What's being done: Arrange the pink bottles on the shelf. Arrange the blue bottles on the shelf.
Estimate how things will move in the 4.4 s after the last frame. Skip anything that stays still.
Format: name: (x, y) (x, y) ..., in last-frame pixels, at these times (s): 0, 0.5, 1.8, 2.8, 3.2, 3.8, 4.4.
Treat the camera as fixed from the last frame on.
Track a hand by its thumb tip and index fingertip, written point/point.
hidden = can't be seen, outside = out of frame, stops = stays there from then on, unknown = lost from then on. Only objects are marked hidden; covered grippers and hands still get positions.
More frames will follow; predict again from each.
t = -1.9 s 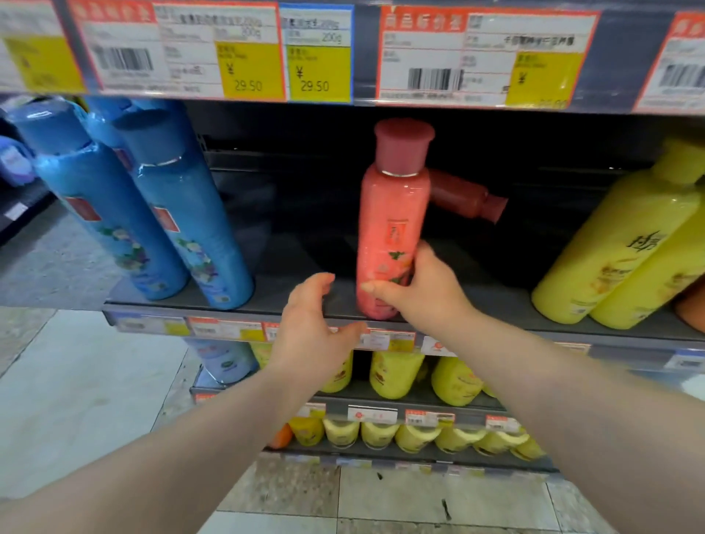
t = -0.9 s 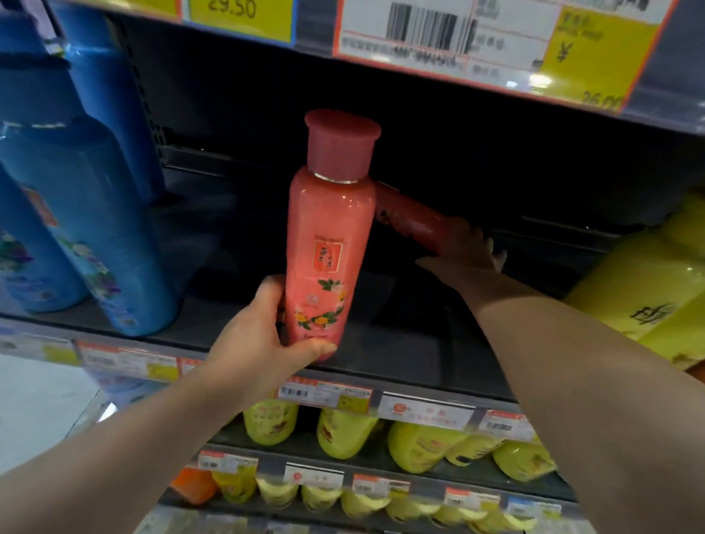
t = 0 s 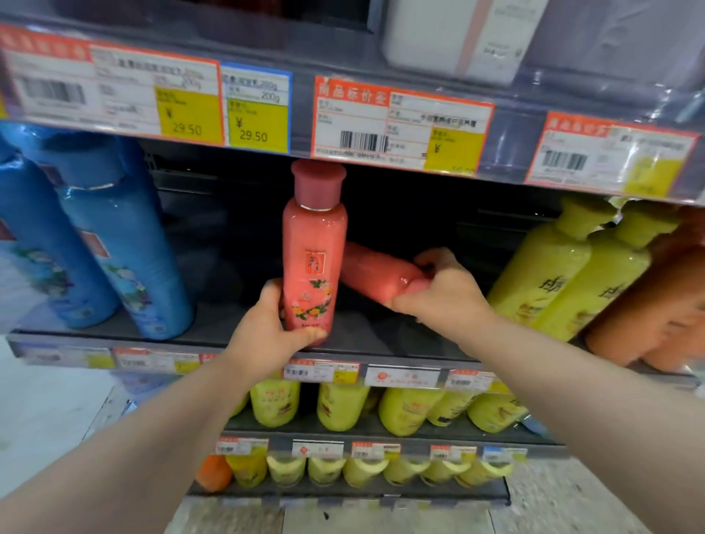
pink bottle: (380, 275) (373, 253) (380, 260) (385, 266) stops
blue bottle: (39, 237) (39, 237) (39, 237) (39, 237) (39, 237) (25, 222) (25, 227)
blue bottle: (123, 242) (123, 242) (123, 242) (123, 242) (122, 239) (151, 239) (160, 237)
left hand: (322, 332)/(300, 286) (324, 331)/(302, 289) (321, 332)/(300, 285) (247, 315)/(222, 291) (148, 317)/(125, 264) (96, 292)/(42, 249) (90, 288)/(61, 256)
right hand: (383, 296)/(410, 260) (362, 197)/(384, 169) (354, 316)/(377, 266) (370, 337)/(394, 327) (164, 345)/(191, 290) (135, 302)/(181, 260) (142, 309)/(198, 260)

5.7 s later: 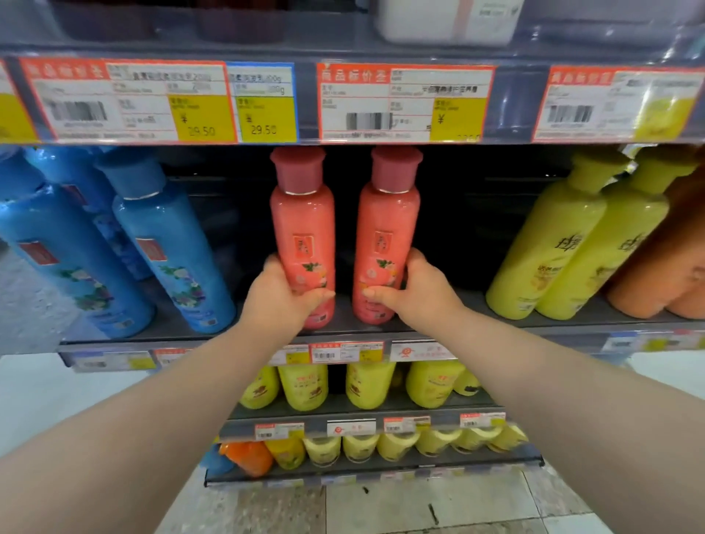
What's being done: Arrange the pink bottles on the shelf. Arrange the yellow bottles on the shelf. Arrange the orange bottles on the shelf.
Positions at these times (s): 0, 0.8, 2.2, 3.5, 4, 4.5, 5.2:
pink bottle: (304, 240) (285, 260) stops
pink bottle: (386, 238) (368, 255) stops
yellow bottle: (548, 237) (548, 237) (493, 241) (502, 239) stops
yellow bottle: (608, 237) (608, 237) (566, 242) (561, 236) stops
orange bottle: (664, 253) (664, 253) (664, 253) (664, 253) (658, 232) (652, 232) (652, 234)
orange bottle: (692, 299) (692, 299) (692, 299) (692, 299) outside outside outside
left hand: (330, 290)/(299, 262) (532, 316)/(481, 260) (494, 291)/(463, 259) (608, 313)/(623, 310) (698, 276)/(643, 240) (684, 280)/(643, 243) (681, 283)/(636, 247)
right hand: (363, 289)/(386, 258) (573, 299)/(608, 287) (533, 291)/(549, 250) (675, 318)/(668, 305) outside (704, 281)/outside (701, 286)/(701, 259)

